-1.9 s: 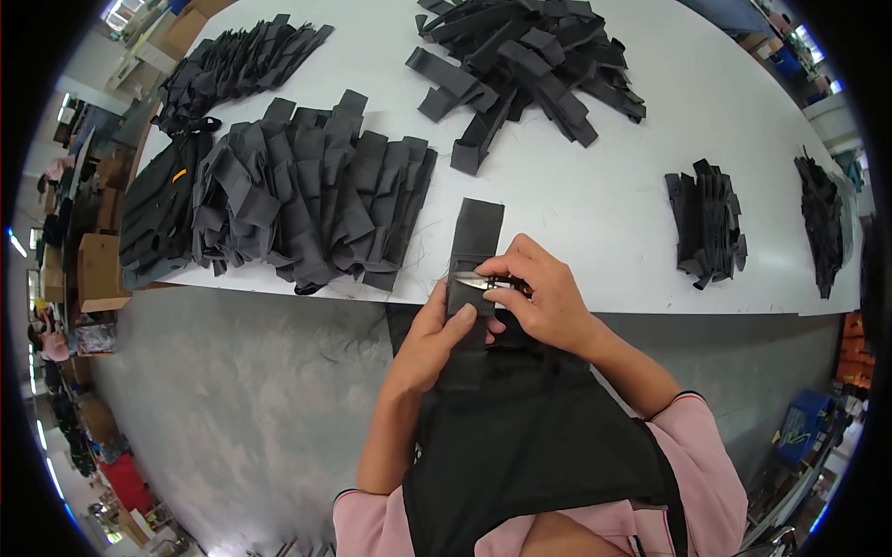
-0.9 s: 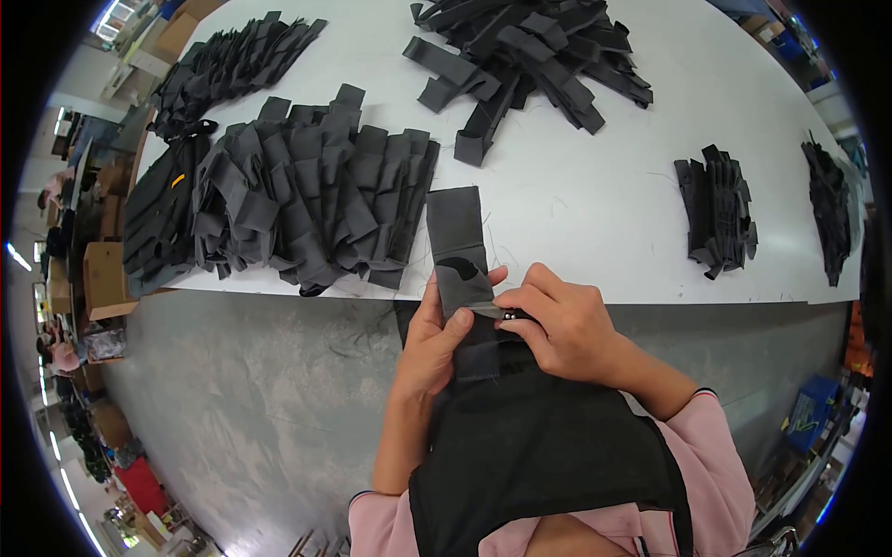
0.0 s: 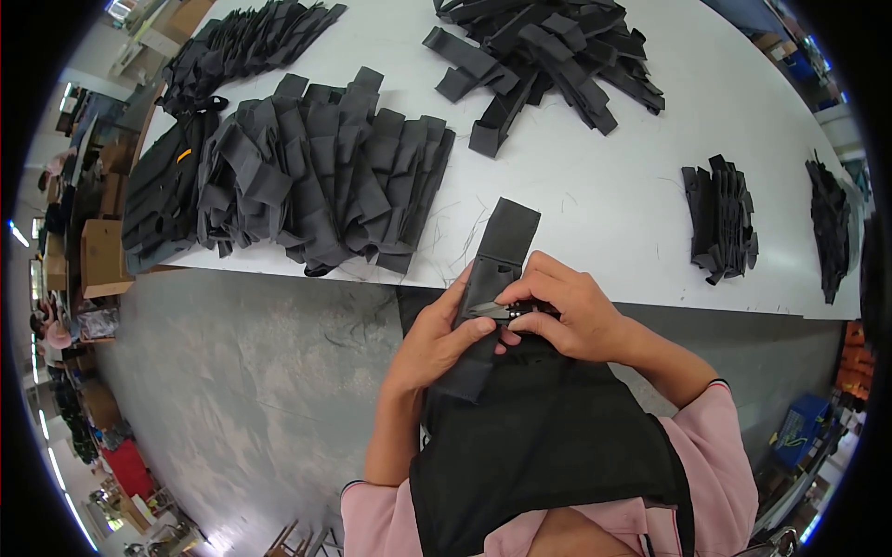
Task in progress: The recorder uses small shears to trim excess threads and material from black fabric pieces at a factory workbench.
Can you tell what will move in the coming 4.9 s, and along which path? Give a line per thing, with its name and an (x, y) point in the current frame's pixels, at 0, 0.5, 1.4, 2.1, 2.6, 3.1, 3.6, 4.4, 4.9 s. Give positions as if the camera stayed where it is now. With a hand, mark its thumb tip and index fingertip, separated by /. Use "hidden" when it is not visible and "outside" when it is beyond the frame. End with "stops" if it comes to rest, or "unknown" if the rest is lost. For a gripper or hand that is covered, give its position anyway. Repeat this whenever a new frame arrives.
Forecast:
small black thread snips: (503, 311) (505, 309) (529, 292) (535, 325) (532, 325) (535, 322) (519, 336) (488, 365) (524, 321)
black fabric strap: (486, 299) (485, 298) (448, 256) (449, 242) (452, 241) (450, 239) (453, 244) (447, 240) (448, 251)
left hand: (494, 316)/(484, 262) (494, 317)/(484, 263) (436, 246)/(447, 230) (440, 239)/(445, 224) (445, 238)/(451, 227) (442, 239)/(449, 227) (441, 238)/(453, 227) (454, 234)/(454, 223) (450, 238)/(439, 218)
right hand: (522, 323)/(511, 300) (518, 317)/(509, 299) (529, 306)/(528, 279) (546, 334)/(542, 312) (547, 336)/(546, 318) (547, 332)/(544, 315) (531, 337)/(523, 321) (506, 351)/(486, 346) (537, 325)/(525, 307)

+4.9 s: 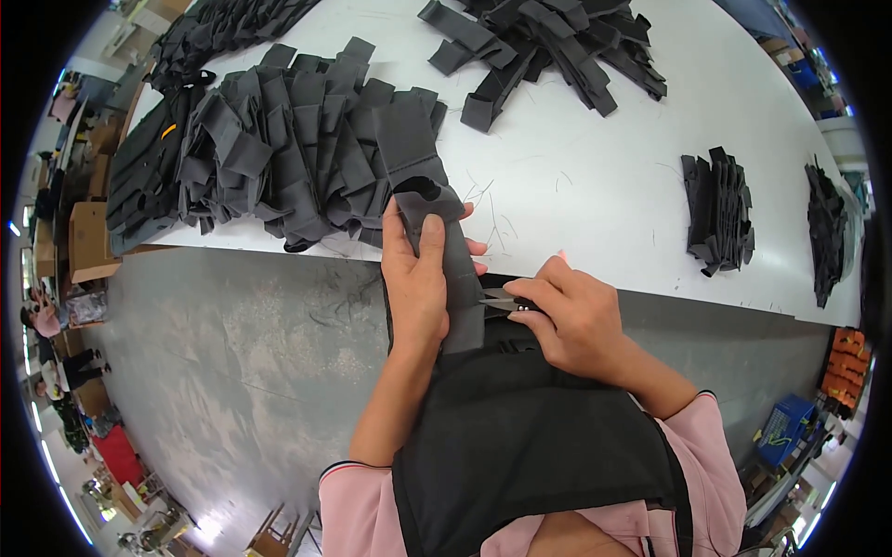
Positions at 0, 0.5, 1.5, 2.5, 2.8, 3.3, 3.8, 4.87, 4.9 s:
small black thread snips: (514, 304) (513, 289) (516, 279) (504, 294) (478, 301) (484, 297) (477, 244) (493, 240) (483, 258)
black fabric strap: (435, 226) (430, 225) (439, 225) (436, 229) (428, 235) (426, 237) (449, 263) (446, 314) (436, 319)
left hand: (437, 212)/(426, 191) (428, 216)/(419, 195) (440, 217)/(431, 198) (431, 221)/(435, 204) (420, 225)/(428, 210) (413, 226)/(427, 213) (438, 256)/(428, 224) (466, 288)/(436, 260) (449, 290)/(420, 261)
right hand: (528, 309)/(516, 289) (510, 301)/(514, 268) (512, 291)/(506, 273) (511, 306)/(510, 285) (489, 312)/(483, 290) (487, 303)/(492, 290) (483, 245)/(454, 228) (472, 248)/(461, 240) (463, 269)/(450, 250)

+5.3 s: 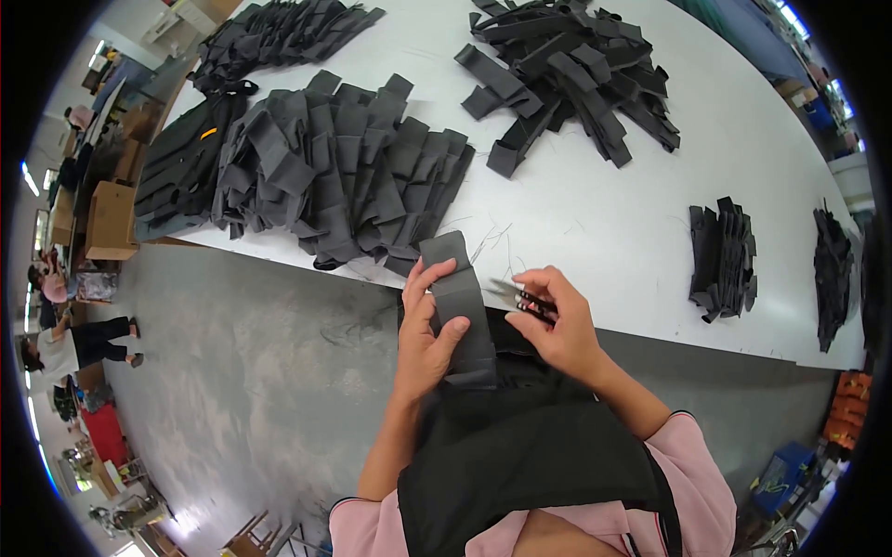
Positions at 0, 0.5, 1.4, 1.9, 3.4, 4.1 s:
small black thread snips: (525, 299) (517, 304) (511, 311) (528, 313) (546, 309) (547, 309)
black fabric strap: (459, 309) (465, 307) (477, 316) (482, 316) (484, 311) (492, 319)
left hand: (473, 320)/(462, 295) (470, 311)/(474, 286) (484, 324)/(493, 301) (489, 324)/(496, 306) (492, 308)/(492, 293) (503, 318)/(505, 302)
right hand: (517, 305)/(523, 287) (515, 314)/(518, 294) (518, 321)/(511, 300) (527, 321)/(529, 304) (543, 319)/(553, 297) (542, 313)/(548, 296)

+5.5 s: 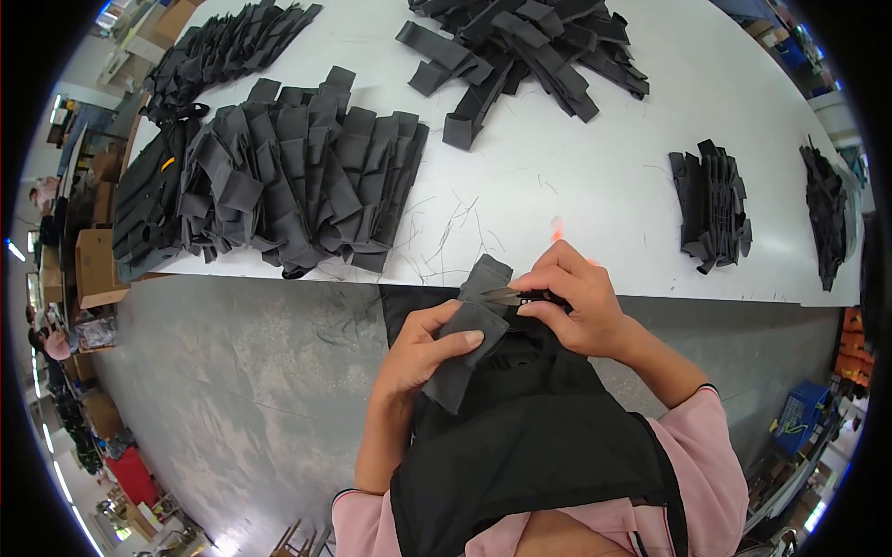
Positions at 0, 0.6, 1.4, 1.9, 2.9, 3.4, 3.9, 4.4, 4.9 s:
small black thread snips: (520, 297) (514, 303) (529, 306) (519, 309) (538, 303) (538, 309) (533, 318) (533, 326) (533, 310)
black fabric strap: (468, 331) (471, 335) (473, 321) (482, 319) (486, 332) (488, 338) (484, 345) stops
left hand: (480, 335)/(488, 324) (482, 341)/(488, 331) (485, 329)/(490, 314) (492, 328)/(498, 311) (499, 336)/(504, 328) (499, 347)/(507, 333) (499, 362)/(502, 352) (494, 362)/(497, 354) (492, 354)/(492, 347)
right hand: (530, 305)/(520, 286) (530, 311)/(518, 291) (534, 317)/(525, 296) (530, 318)/(523, 295) (549, 313)/(534, 291) (549, 315)/(540, 299) (548, 322)/(537, 304) (547, 329)/(532, 312) (539, 319)/(528, 301)

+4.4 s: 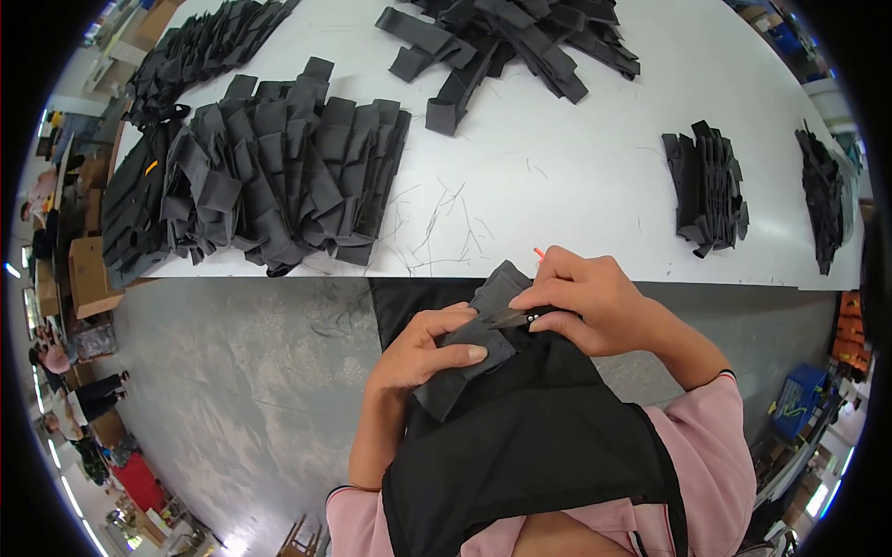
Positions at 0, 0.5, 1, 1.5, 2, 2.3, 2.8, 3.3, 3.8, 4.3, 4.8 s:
small black thread snips: (524, 317) (524, 301) (504, 291) (454, 238) (471, 307) (457, 313) (462, 313) (433, 330) (435, 330) (458, 321) (517, 349)
black fabric strap: (472, 338) (470, 335) (434, 302) (451, 308) (406, 310) (405, 314) (405, 315) (413, 320) (417, 320) (426, 312) (461, 259)
left hand: (484, 356)/(487, 347) (482, 347)/(483, 340) (423, 281)/(439, 276) (403, 287)/(437, 280) (380, 288)/(398, 286) (381, 291)/(398, 290) (386, 290)/(402, 289) (390, 293)/(406, 292) (397, 288)/(414, 291) (409, 282)/(425, 291) (411, 272)/(434, 269)
right hand: (539, 320)/(522, 303) (530, 310)/(517, 292) (498, 308)/(484, 265) (431, 258)/(441, 260) (467, 321)/(466, 296) (453, 329)/(447, 306) (457, 329)/(452, 309) (448, 338)/(441, 322) (449, 339)/(447, 326) (467, 333)/(460, 312) (491, 387)/(480, 380)

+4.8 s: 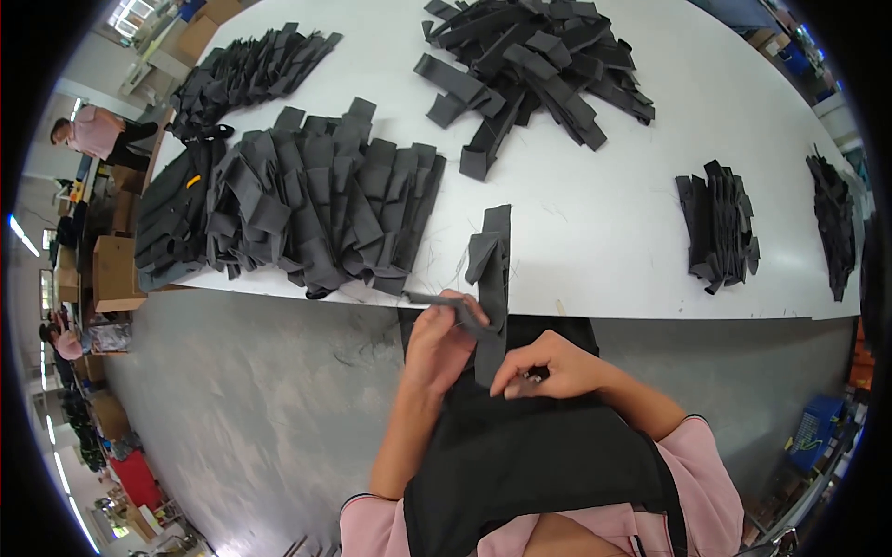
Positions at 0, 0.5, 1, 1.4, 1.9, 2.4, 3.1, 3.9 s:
small black thread snips: (534, 373) (664, 270) (730, 215) (668, 217) (646, 242) (653, 239) (646, 244) (563, 267)
black fabric strap: (488, 292) (243, 159) hidden hidden hidden hidden hidden hidden
stack of black fabric straps: (718, 226) (718, 226) (709, 229) (662, 237) (645, 237) (642, 227) (673, 247) (673, 247)
black fabric strap: hidden hidden hidden hidden hidden hidden (608, 227) (544, 253)
left hand: (443, 301)/(463, 300) (224, 172)/(240, 188) (202, 199)/(206, 179) (407, 209)/(415, 184) (588, 300)/(597, 266) (584, 250)/(587, 220) (606, 226)/(617, 212) (534, 252)/(541, 257)
right hand: (509, 407)/(499, 400) (662, 257)/(650, 258) (721, 215)/(725, 216) (657, 212)/(681, 201) (630, 252)/(652, 235) (640, 234)/(661, 225) (629, 254)/(617, 242) (548, 267)/(552, 252)

